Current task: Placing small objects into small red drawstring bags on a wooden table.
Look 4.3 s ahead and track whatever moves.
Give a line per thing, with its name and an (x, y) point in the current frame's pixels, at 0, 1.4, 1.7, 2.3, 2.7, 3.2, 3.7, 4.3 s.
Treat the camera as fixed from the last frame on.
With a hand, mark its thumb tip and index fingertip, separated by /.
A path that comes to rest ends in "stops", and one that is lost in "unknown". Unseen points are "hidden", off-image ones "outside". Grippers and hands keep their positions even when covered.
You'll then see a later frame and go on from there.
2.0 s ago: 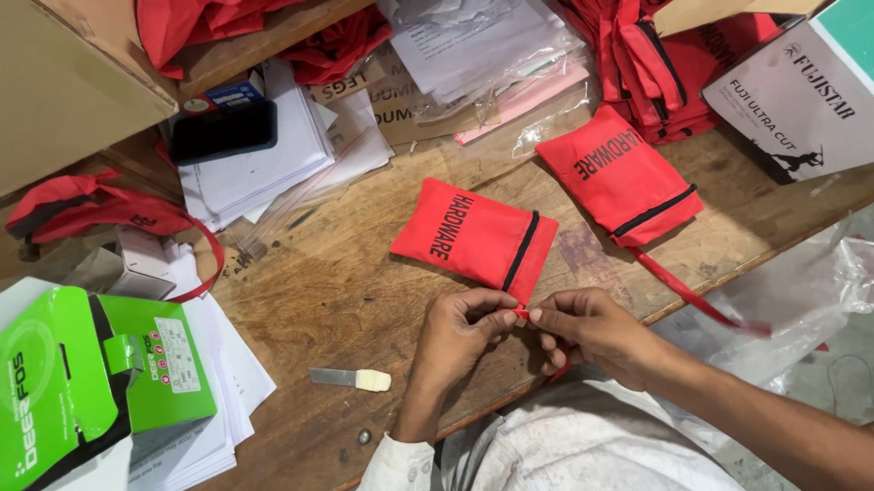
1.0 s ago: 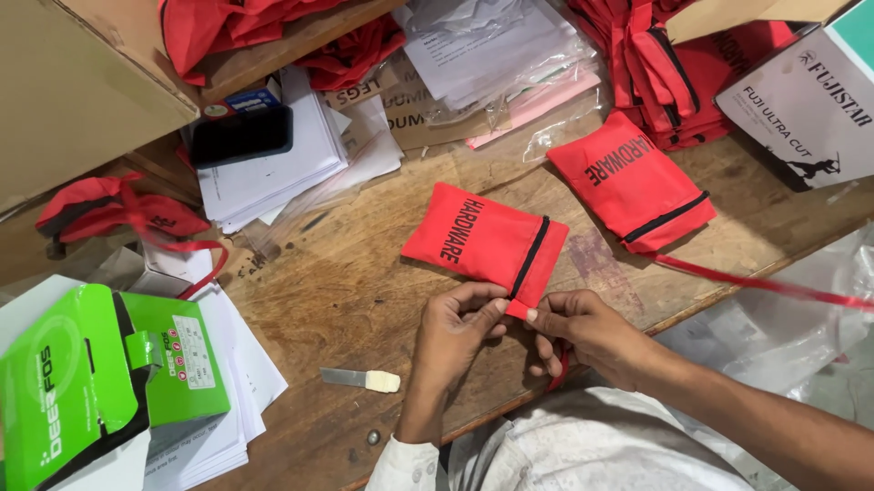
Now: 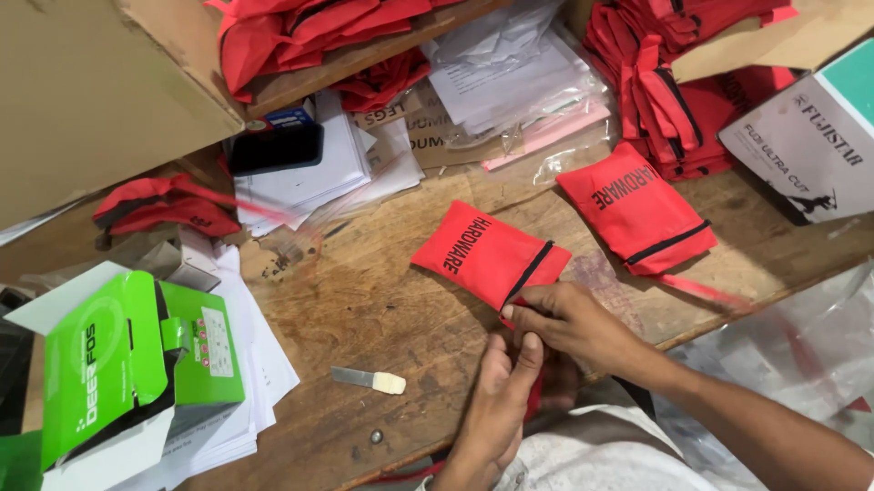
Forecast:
red HARDWARE zip pouch: (492, 259) (618, 389) (588, 379) (597, 367) (572, 381) (566, 382) (588, 373) (596, 347)
long red ribbon: (530, 389) (504, 361) (517, 306) (525, 282) (524, 318) (518, 318) (535, 306) (522, 287)
left hand: (528, 332)/(525, 318) (551, 353)/(554, 345) (529, 325)/(516, 303) (533, 324)/(531, 283) (516, 321)/(525, 326) (504, 309)/(520, 325) (519, 317)/(527, 311) (504, 303)/(504, 302)
right hand: (511, 315)/(515, 327) (552, 312)/(536, 311) (520, 283)/(517, 282) (525, 280)/(513, 287) (519, 329)/(513, 287) (523, 329)/(529, 294) (577, 291)/(577, 274) (564, 270)/(562, 259)

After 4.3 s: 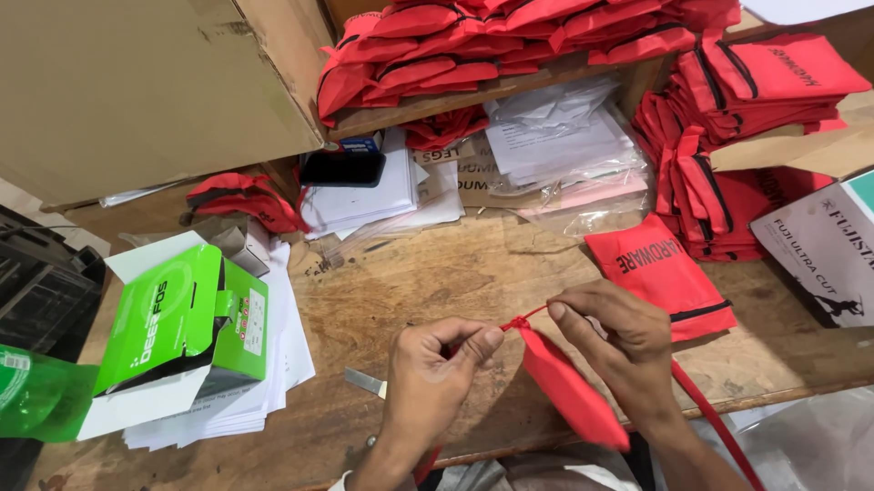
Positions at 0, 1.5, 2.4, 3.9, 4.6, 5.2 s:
red HARDWARE zip pouch: (574, 391) (535, 387) (546, 396) (549, 377) (504, 245) (433, 224)
long red ribbon: (516, 323) (501, 315) (504, 326) (501, 310) (447, 283) (417, 342)
left hand: (496, 333)/(498, 335) (496, 324)/(492, 306) (501, 338)/(506, 303) (480, 320)/(487, 317) (427, 325)/(442, 329) (375, 414)/(389, 415)
right hand: (558, 315)/(558, 305) (521, 317)/(512, 285) (512, 306)/(509, 315) (554, 321)/(559, 306) (529, 234)/(533, 224) (419, 414)/(417, 391)

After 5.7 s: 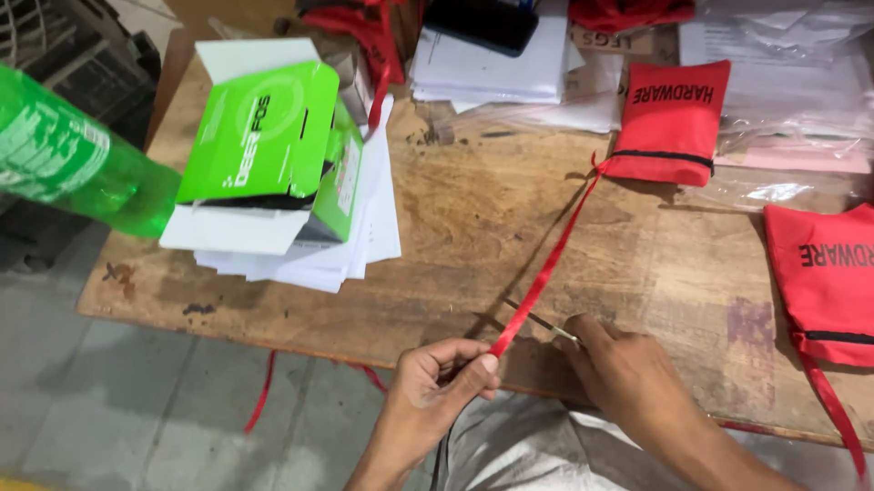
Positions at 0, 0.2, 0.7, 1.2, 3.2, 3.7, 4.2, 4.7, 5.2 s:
red HARDWARE zip pouch: hidden hidden hidden hidden hidden outside (639, 27) (504, 272) (561, 325)
small blade with taped handle: (546, 325) (533, 345) (547, 418) (589, 422) (661, 280) stops
long red ribbon: (535, 289) (535, 314) (557, 342) (568, 337) hidden hidden (499, 314) (413, 369) (452, 379)
left hand: (488, 364)/(497, 366) (495, 400)/(505, 400) (516, 429)/(523, 369) (556, 422)/(575, 394) unknown
right hand: (568, 350)/(569, 325) (571, 377)/(567, 346) (576, 433)/(568, 400) (614, 429)/(607, 402) outside outside unknown

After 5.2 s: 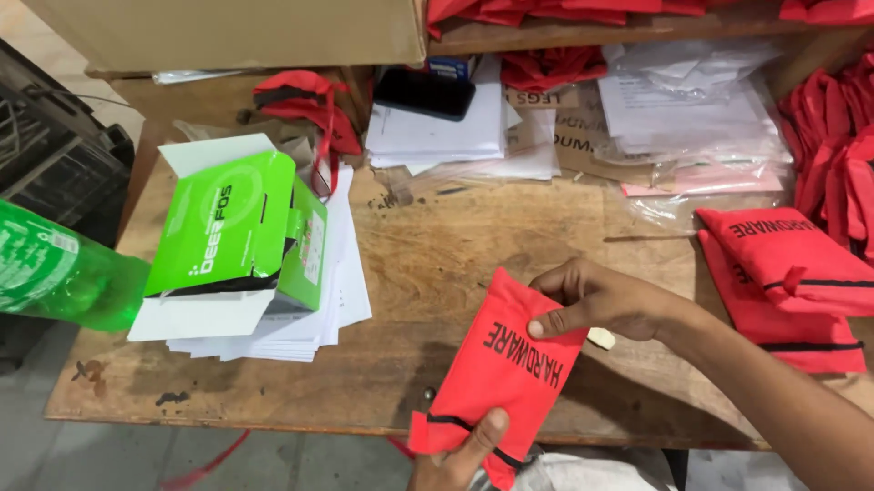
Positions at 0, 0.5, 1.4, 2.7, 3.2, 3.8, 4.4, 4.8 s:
red HARDWARE zip pouch: (785, 259) (785, 259) (785, 259) (787, 283) (759, 255) (587, 260) (518, 347) (527, 301)
red HARDWARE zip pouch: (498, 375) (574, 378) (539, 305) (474, 307) (486, 307) (497, 319) stops
long red ribbon: (399, 445) (388, 440) (380, 373) (380, 353) (388, 352) (466, 401) (490, 392) (514, 393)
left hand: (499, 413)/(497, 375) (518, 399)/(505, 357) (407, 352)/(380, 335) (406, 344)/(381, 330) (411, 340)/(378, 327) (492, 380)/(477, 352) (498, 383)/(507, 374) (536, 377)/(531, 372)
right hand: (532, 332)/(512, 324) (557, 338)/(535, 328) (532, 283)/(528, 266) (765, 240)/(763, 199) (786, 237)/(761, 224) (649, 330)/(646, 279) (574, 374)/(565, 362) (572, 373)/(568, 360)

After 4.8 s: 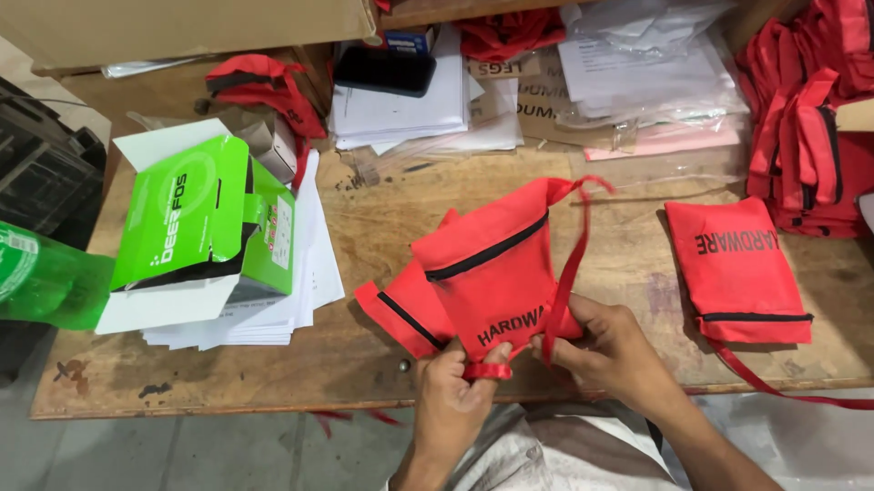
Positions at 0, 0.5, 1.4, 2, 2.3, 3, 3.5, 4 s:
red HARDWARE zip pouch: (494, 280) (499, 286) (721, 230) (701, 240) stops
red HARDWARE zip pouch: (406, 311) (406, 311) (406, 311) (384, 293) (391, 288) (446, 276) (473, 265) (413, 309)
long red ribbon: (486, 370) (500, 390) (474, 387) (387, 358) (381, 335) (411, 346) (391, 330) (395, 347)
left hand: (505, 352)/(501, 348) (507, 370)/(514, 386) (485, 377)/(497, 351) (400, 340)/(377, 328) (397, 317)/(363, 292) (425, 317)/(419, 302) (397, 322)/(395, 301) (414, 334)/(414, 329)
right hand: (544, 346)/(541, 333) (538, 340)/(537, 328) (742, 253)/(756, 218) (462, 299)/(451, 221) (470, 269)/(464, 224) (507, 284)/(488, 266) (514, 254)/(498, 248) (480, 289)/(450, 271)

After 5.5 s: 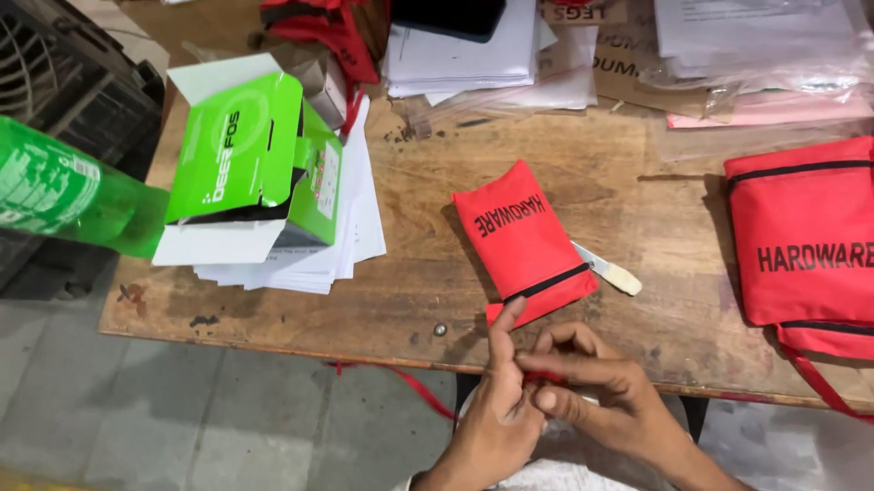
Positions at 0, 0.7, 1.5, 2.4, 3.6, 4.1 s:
red HARDWARE zip pouch: (523, 243) (545, 240) stops
long red ribbon: (542, 375) (616, 366) (592, 350) (578, 336) (574, 332) (571, 345)
left hand: (555, 378)/(509, 299) (548, 315)/(538, 296) (555, 326)/(566, 313) (558, 322)/(569, 311) (565, 330)/(569, 311) (559, 331)/(564, 314)
right hand: (547, 397)/(527, 359) (624, 346)/(602, 356) (606, 355)/(606, 338) (590, 336)/(600, 325) (589, 346)/(582, 339) (586, 348)/(601, 337)

